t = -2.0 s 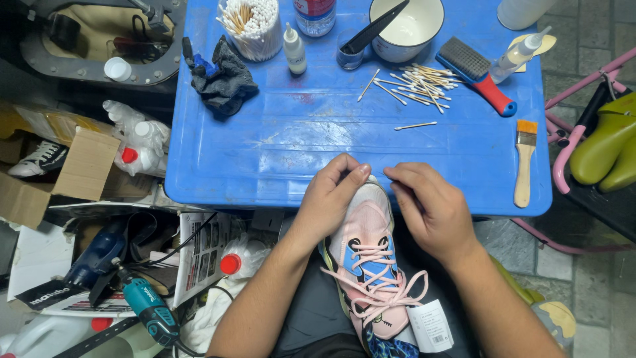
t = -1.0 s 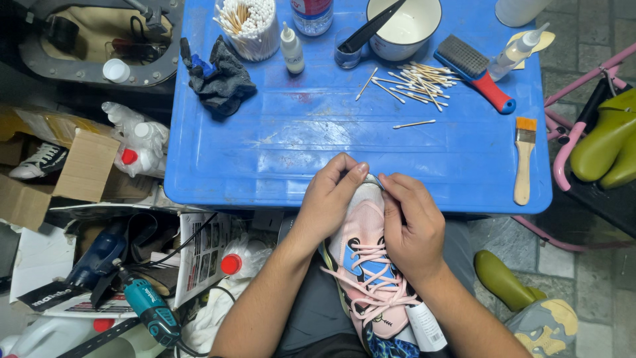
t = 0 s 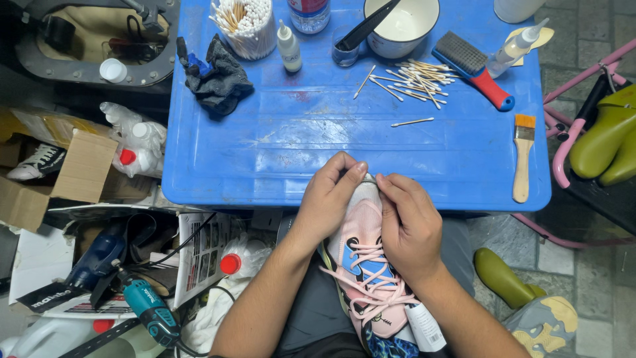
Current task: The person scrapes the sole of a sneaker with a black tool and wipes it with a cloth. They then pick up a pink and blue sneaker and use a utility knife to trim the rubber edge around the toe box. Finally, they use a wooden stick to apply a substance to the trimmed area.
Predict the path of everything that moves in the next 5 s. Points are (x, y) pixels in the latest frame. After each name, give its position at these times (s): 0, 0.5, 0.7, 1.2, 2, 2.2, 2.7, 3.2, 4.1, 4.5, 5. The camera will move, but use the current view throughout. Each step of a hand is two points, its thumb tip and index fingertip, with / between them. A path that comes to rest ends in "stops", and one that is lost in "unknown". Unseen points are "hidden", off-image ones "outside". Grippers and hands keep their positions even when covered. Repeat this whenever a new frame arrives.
pink and blue sneaker: (372, 273) (372, 274) (368, 272) (364, 266) (363, 265) (360, 264) (361, 260) (360, 261) (363, 267) stops
red and black utility knife: (372, 179) (373, 180) (406, 162) (420, 168) stops
wooden cotton swab: (412, 122) (412, 122) (412, 122) (410, 123) hidden hidden hidden (405, 66) (382, 180) (381, 177) (401, 147)
left hand: (363, 165)/(359, 177) (363, 165)/(362, 177) (365, 181)/(364, 178) (355, 174)/(360, 177) (360, 175)/(360, 180) (359, 176)/(359, 180) (360, 175)/(358, 183) (358, 173)/(356, 185) stops
right hand: (382, 193)/(381, 178) (384, 197)/(378, 179) (411, 181)/(406, 160) (423, 135)/(417, 122) (371, 20)/(359, 16) (349, 7)/outside (341, 18)/(336, 14) (406, 81)/(412, 69) (393, 183)/(394, 176) (393, 177)/(394, 172) (411, 149)/(409, 142)

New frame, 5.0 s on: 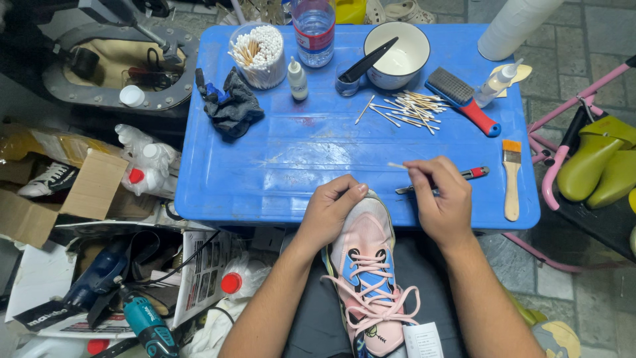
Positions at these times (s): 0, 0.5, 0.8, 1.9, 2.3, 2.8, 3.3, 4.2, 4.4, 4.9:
pink and blue sneaker: (369, 280) (368, 282) (367, 272) (367, 281) (367, 281) (325, 286) (331, 292) stops
red and black utility knife: (447, 180) (447, 180) (447, 180) (447, 180) (447, 180) (447, 180) (425, 187) (414, 172) stops
wooden cotton swab: (402, 167) hidden hidden (381, 195) (384, 191) (432, 156) stops
left hand: (363, 187)/(364, 201) (364, 191)/(364, 203) (366, 193)/(365, 204) (363, 192)/(363, 204) (362, 190)/(362, 204) (364, 193)/(359, 203) (365, 200)/(361, 208) stops
right hand: (412, 169)/(409, 164) (362, 70)/(359, 66) (349, 64)/(353, 64) (396, 203)/(391, 195) (395, 200)/(391, 191) (444, 166)/(450, 140) (432, 194)/(423, 181) (385, 204)/(380, 193) (387, 205)/(379, 195) (380, 207)/(381, 197)

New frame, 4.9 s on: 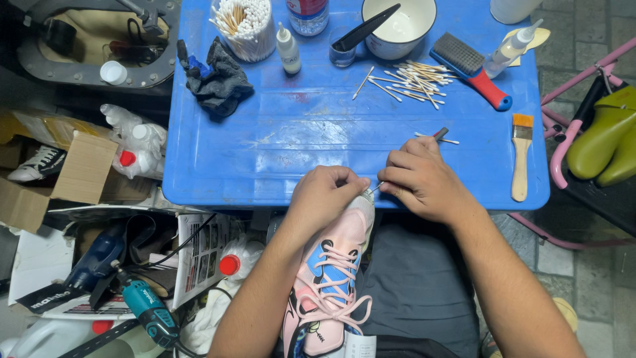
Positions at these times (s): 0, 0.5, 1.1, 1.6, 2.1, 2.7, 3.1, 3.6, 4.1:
red and black utility knife: (412, 159) (449, 146) (444, 129) (444, 137) (418, 170) (408, 166) (408, 163) (404, 166) (407, 173)
right hand: (381, 190)/(382, 180) (437, 146)/(437, 122) (450, 140)/(446, 119) (438, 149)/(437, 123) (397, 188)/(384, 177) (392, 189)/(377, 182) (391, 188)/(377, 180) (374, 190)/(377, 183) (376, 191)/(382, 187)

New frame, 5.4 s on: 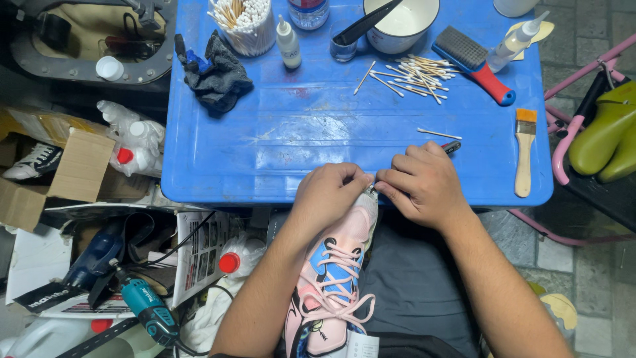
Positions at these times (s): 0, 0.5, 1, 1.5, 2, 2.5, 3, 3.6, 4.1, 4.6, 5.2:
red and black utility knife: (413, 167) (417, 169) (416, 169) (413, 169) (415, 171) (413, 171) (414, 172) (415, 173) (426, 174) stops
left hand: (372, 177)/(363, 185) (372, 180)/(363, 188) (372, 179)/(365, 187) (371, 179)/(364, 187) (372, 180)/(364, 189) (374, 181)/(365, 189) (373, 179)/(365, 188) (374, 180)/(365, 189) (376, 181)/(365, 189) (360, 195)/(366, 193) (367, 189)/(364, 189)
right hand: (377, 188)/(385, 182) (378, 191)/(385, 183) (381, 185)/(380, 176) (378, 187)/(382, 181) (381, 191)/(384, 185) (382, 195)/(387, 189) (381, 195)/(387, 189) (382, 196)/(386, 189) (384, 199)/(392, 189) (397, 196)/(385, 179) (389, 204)/(379, 185)

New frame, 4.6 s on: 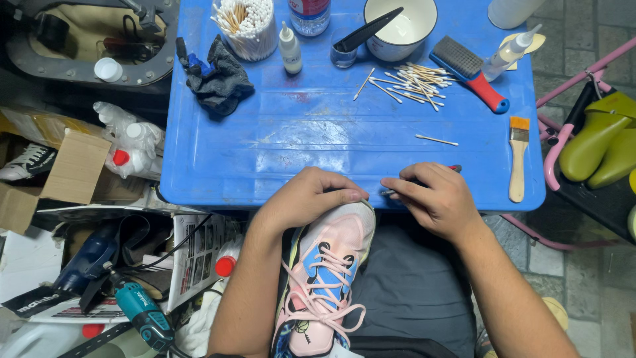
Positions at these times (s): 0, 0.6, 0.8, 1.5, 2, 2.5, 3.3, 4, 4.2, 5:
red and black utility knife: (421, 182) (421, 177) (421, 176) (425, 176) (419, 160) (414, 162) (419, 169) (420, 170) (419, 172) (414, 208)
left hand: (360, 197)/(366, 195) (367, 190)/(363, 191) (367, 191)/(364, 191) (368, 190)/(364, 193) (369, 190)/(360, 190) (369, 190)/(362, 190) (370, 190)/(363, 191) (369, 189)/(362, 191) (370, 189)/(363, 192) (347, 195)/(348, 189)
right hand: (396, 198)/(384, 181) (388, 205)/(378, 187) (389, 202)/(379, 186) (393, 201)/(384, 182) (389, 191)/(380, 180) (379, 193)/(375, 183) (380, 197)/(384, 189) (379, 196)/(383, 189) (379, 196)/(383, 188) (399, 215)/(407, 197)

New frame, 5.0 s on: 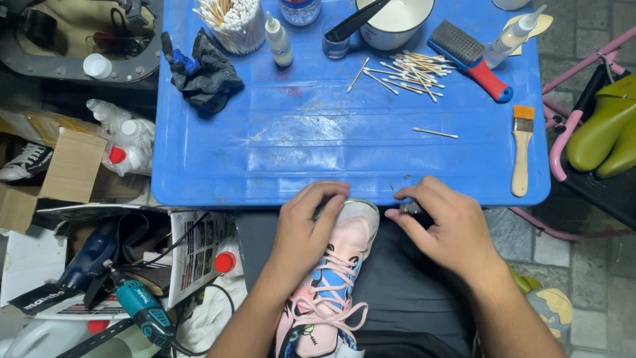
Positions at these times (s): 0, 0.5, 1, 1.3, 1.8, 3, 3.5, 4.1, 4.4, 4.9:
pink and blue sneaker: (327, 284) (306, 284) (268, 180) (267, 169) (264, 158) (270, 174) stops
red and black utility knife: (409, 208) (394, 210) (388, 142) (380, 119) (373, 124) (409, 120) (408, 137) (405, 145) stops
left hand: (338, 197)/(339, 190) (314, 239)/(295, 209) (298, 155)/(291, 115) (295, 146)/(294, 106) (325, 137)/(325, 117) (361, 154)/(359, 152) stops
right hand: (393, 216)/(401, 197) (375, 207)/(366, 193) (367, 151)/(370, 155) (360, 137)/(359, 142) (353, 140)/(355, 146) (381, 149)/(378, 137) (376, 154)/(371, 144) (369, 156)/(377, 149) stops

